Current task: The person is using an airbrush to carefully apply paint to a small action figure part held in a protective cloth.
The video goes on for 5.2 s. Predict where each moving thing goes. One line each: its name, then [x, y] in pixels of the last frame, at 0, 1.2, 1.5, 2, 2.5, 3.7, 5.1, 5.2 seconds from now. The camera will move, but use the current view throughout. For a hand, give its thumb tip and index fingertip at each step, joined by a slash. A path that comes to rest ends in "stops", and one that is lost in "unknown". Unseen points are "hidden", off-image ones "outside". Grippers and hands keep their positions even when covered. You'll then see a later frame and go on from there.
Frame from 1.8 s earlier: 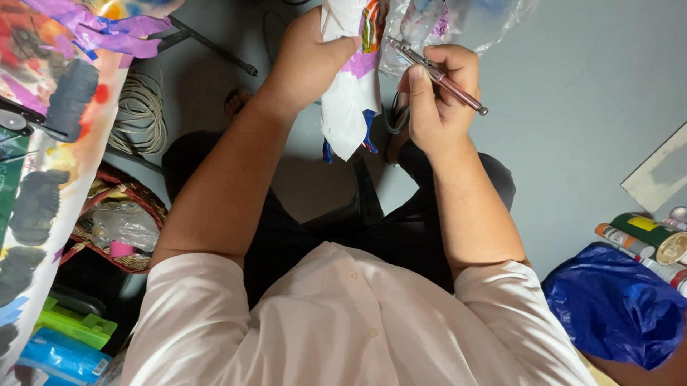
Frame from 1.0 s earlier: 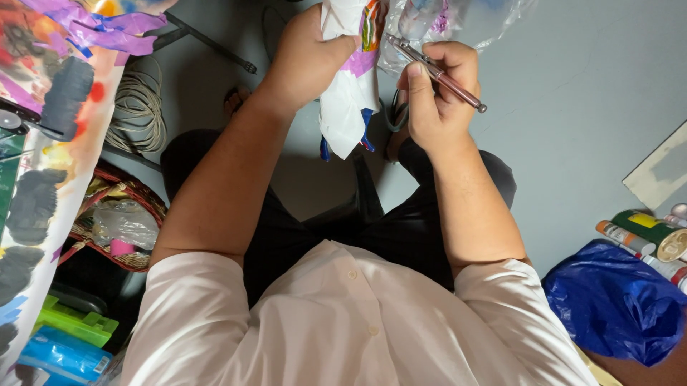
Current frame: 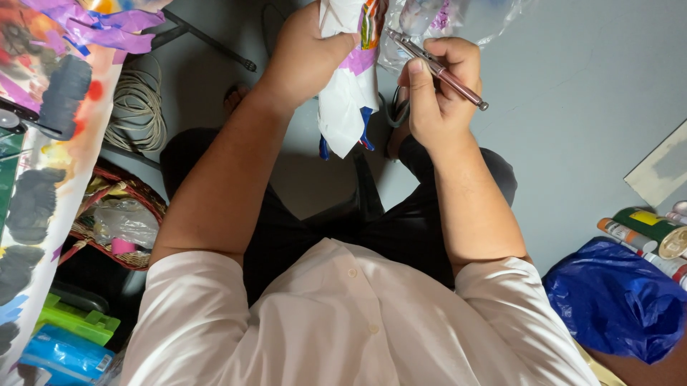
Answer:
airbrush with maroon handle: [437, 69] [448, 64] [453, 61] [455, 62] [465, 56] [458, 69] stops
right hand: [417, 63]/[434, 49] [428, 57]/[445, 46] [434, 54]/[451, 41] [435, 55]/[453, 42] [447, 51]/[470, 26] [439, 63]/[456, 48] stops

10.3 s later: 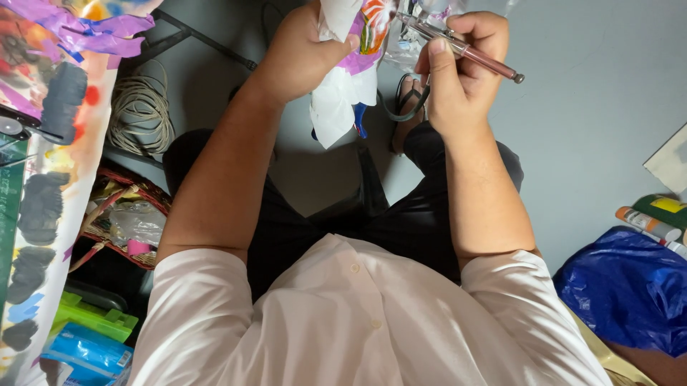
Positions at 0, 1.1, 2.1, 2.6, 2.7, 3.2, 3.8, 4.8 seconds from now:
airbrush with maroon handle: [458, 47] [468, 41] [458, 50] [454, 51] [452, 51] [445, 53] [445, 54] [452, 50]
right hand: [440, 45]/[458, 27] [449, 36]/[468, 20] [438, 45]/[451, 27] [434, 46]/[450, 30] [432, 47]/[449, 32] [426, 49]/[442, 34] [426, 52]/[441, 35] [431, 49]/[448, 29]

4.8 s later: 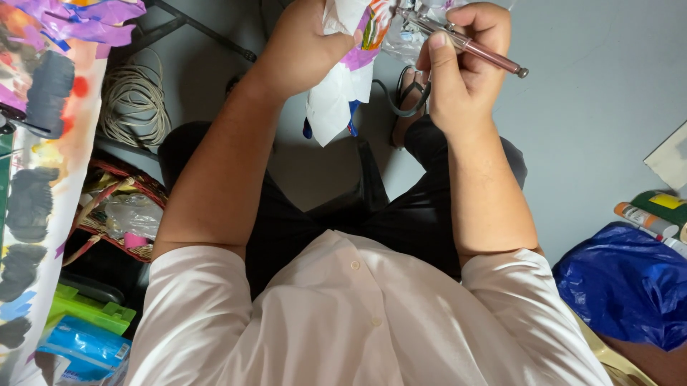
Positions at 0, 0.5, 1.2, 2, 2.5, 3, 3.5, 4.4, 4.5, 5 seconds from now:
airbrush with maroon handle: [460, 41] [468, 40] [462, 43] [464, 43] [462, 44] [494, 49] [497, 43] [509, 25] [519, 19] outside
action figure wrapped in white cloth: [348, 51] [347, 50] [348, 51] [348, 52] [349, 52] [356, 40] [362, 27] [362, 21] [363, 22] [373, 29]
left hand: [348, 40]/[351, 9] [346, 38]/[350, 7] [348, 39]/[351, 8] [348, 40]/[354, 9] [351, 40]/[351, 12] [349, 33]/[359, 0] [350, 28]/outside [350, 26]/outside [351, 25]/outside [356, 25]/[368, 11]
right hand: [439, 39]/[458, 18] [445, 38]/[459, 12] [442, 40]/[458, 19] [442, 41]/[462, 20] [442, 40]/[462, 21] [475, 41]/[498, 14] [473, 37]/[493, 13] [481, 20]/[497, 9] [489, 10]/outside [436, 4]/outside

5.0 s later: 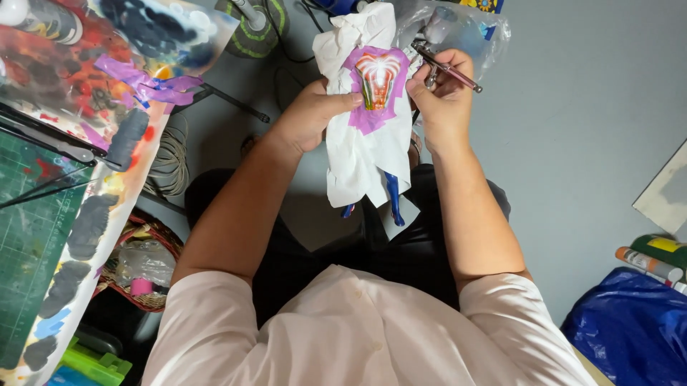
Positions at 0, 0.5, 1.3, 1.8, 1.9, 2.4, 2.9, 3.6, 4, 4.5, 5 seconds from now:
airbrush with maroon handle: [444, 69] [443, 68] [441, 70] [464, 111] [448, 127] [422, 125] [420, 122] [419, 122] [421, 120] [426, 117] [427, 117]
action figure wrapped in white cloth: [367, 104] [366, 105] [365, 108] [354, 102] [351, 105] [349, 109] stops
left hand: [354, 101]/[363, 92] [353, 82]/[365, 82] [352, 87]/[365, 81] [353, 91]/[355, 74] [353, 92]/[355, 75] [357, 96]/[353, 76] [358, 96]/[354, 78] stops
right hand: [413, 87]/[438, 58] [411, 89]/[435, 57] [409, 89]/[434, 59] [451, 106]/[474, 88] [433, 121]/[445, 100] [408, 121]/[415, 102] [405, 118]/[414, 105] [405, 119]/[414, 106] [406, 116]/[417, 104] [412, 113]/[422, 102] [413, 114]/[424, 101]

